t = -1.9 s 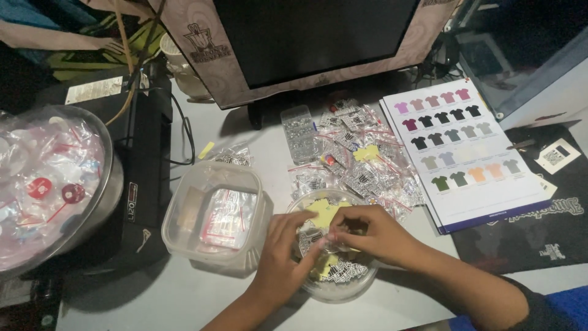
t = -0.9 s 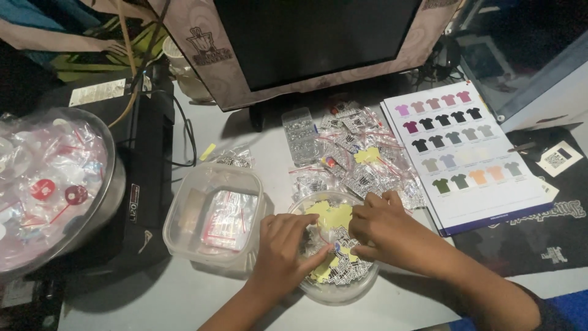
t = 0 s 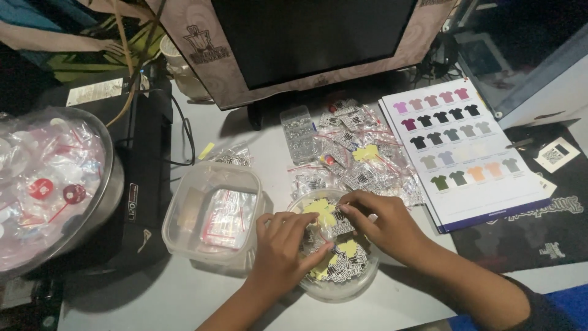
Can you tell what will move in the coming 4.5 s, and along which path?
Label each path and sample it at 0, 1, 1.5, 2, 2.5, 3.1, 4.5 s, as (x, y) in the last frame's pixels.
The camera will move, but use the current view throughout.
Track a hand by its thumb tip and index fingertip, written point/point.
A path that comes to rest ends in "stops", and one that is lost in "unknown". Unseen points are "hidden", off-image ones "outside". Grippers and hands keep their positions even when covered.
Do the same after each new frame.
small clear zip bag: (316, 240) (320, 258) (319, 256) (319, 255) (317, 254) (313, 242) (323, 249)
black-and-white logo sticker: (341, 223) (337, 229) (331, 227) (331, 227) (329, 225) (334, 226) (332, 233)
left hand: (332, 246)/(316, 218) (337, 279)/(335, 243) (336, 276)/(329, 241) (336, 272)/(329, 239) (335, 271)/(327, 237) (332, 250)/(314, 221) (340, 251)/(324, 226)
right hand: (343, 211)/(339, 208) (337, 221)/(332, 216) (339, 226)/(329, 223) (337, 221)/(336, 223) (342, 218)/(335, 183) (341, 224)/(341, 218) (325, 241)/(339, 242)

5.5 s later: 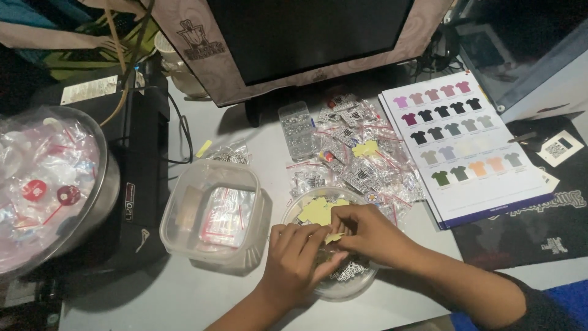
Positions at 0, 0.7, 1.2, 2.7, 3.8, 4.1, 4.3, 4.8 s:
small clear zip bag: (324, 250) (317, 241) (317, 241) (311, 243) (319, 222) (323, 223) stops
black-and-white logo sticker: (333, 238) (321, 240) (319, 241) (308, 243) (313, 220) (316, 222) stops
left hand: (345, 252)/(328, 230) (312, 235)/(312, 233) (315, 238)/(309, 224) (315, 237)/(288, 201) (318, 237)/(299, 206) (302, 230)/(303, 222) stops
right hand: (331, 246)/(338, 240) (339, 240)/(329, 233) (327, 243)/(330, 244) (328, 240)/(323, 238) (331, 226)/(339, 230) stops

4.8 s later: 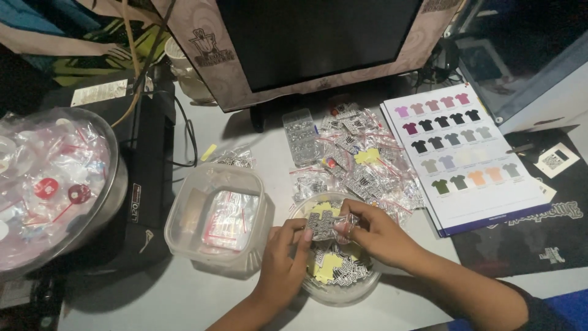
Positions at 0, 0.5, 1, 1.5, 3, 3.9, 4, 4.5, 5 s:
small clear zip bag: (329, 227) (323, 230) (324, 235) (324, 238) hidden hidden hidden hidden hidden
left hand: (308, 235)/(311, 228) (313, 236)/(308, 223) (308, 234)/(316, 235) (312, 236)/(315, 247) (313, 245)/(313, 230) (268, 242)/(268, 251) (240, 213)/(240, 204) (227, 241)/(224, 210) (217, 201)/(218, 195)
right hand: (335, 226)/(341, 231) (336, 232)/(329, 221) (335, 234)/(335, 235) (336, 239)/(336, 238) (400, 165)/(396, 167) (408, 156)/(396, 158) (411, 155)/(401, 156) (406, 161)/(393, 164) (407, 162)/(394, 165)

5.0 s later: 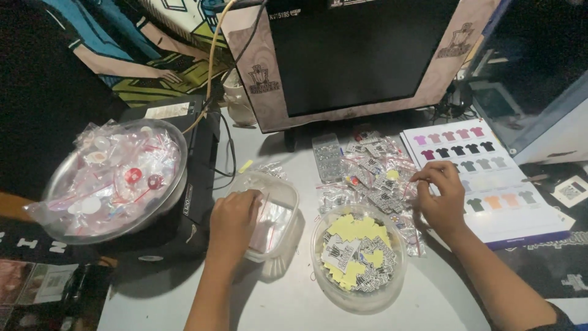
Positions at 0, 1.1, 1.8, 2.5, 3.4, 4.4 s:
small clear zip bag: (266, 213) (353, 238) (354, 248) (353, 255) (354, 250) (358, 259)
left hand: (257, 202)/(258, 197) (347, 246)/(339, 243) (355, 259)/(350, 253) (351, 264)/(344, 266) (360, 269)/(346, 264) (357, 270)/(348, 275)
right hand: (424, 180)/(413, 182) (365, 235)/(364, 238) (360, 253)/(365, 254) (357, 266)/(368, 264) (356, 257)/(363, 265) (361, 267)/(375, 274)

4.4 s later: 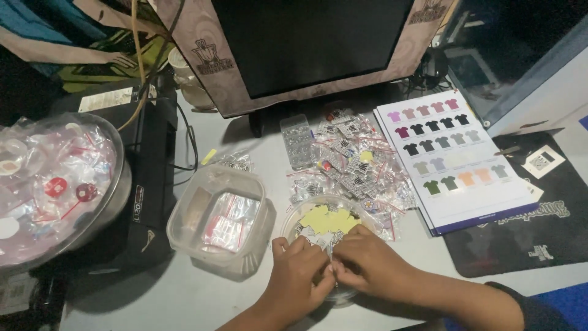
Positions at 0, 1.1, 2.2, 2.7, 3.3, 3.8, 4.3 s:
small clear zip bag: (330, 256) (322, 247) (325, 248) (326, 246) (323, 254) (320, 249) (311, 242)
left hand: (329, 269)/(320, 275) (314, 245)/(311, 247) (334, 260)/(321, 232) (331, 257)/(319, 233) (333, 260)/(324, 233) (330, 254)/(324, 234) (325, 250)/(316, 224)
right hand: (334, 264)/(348, 270) (336, 249)/(329, 237) (335, 247)/(335, 246) (339, 248)/(337, 239) (331, 263)/(322, 251) (336, 251)/(326, 247) (356, 231)/(360, 233)

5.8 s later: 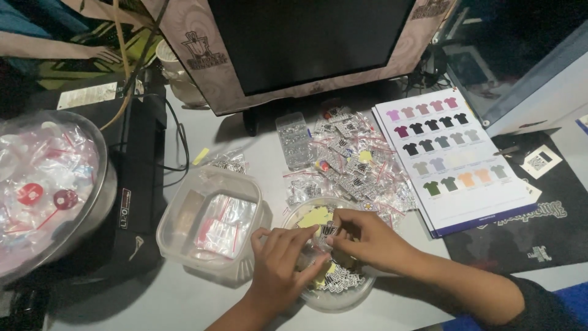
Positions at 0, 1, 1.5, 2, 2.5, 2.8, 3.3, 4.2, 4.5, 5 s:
black-and-white logo sticker: (329, 231) (338, 220) (330, 236) (331, 239) (332, 237) (331, 240) (318, 246) (321, 248) (315, 247) (325, 246)
left hand: (327, 257)/(316, 232) (324, 253)/(309, 226) (325, 253)/(312, 228) (325, 253)/(315, 230) (326, 252)/(316, 230) (331, 255)/(321, 233) (329, 263)/(306, 261) (311, 252)/(304, 260) (310, 249)/(304, 258) (314, 247)/(311, 256)
right hand: (328, 239)/(339, 242) (332, 225)/(342, 227) (325, 242)/(337, 239) (325, 247)/(341, 241) (321, 248)/(323, 237) (321, 253)/(321, 234) (326, 253)/(327, 243) (325, 255)/(326, 251) (325, 251)/(325, 245) (325, 258)/(322, 236)

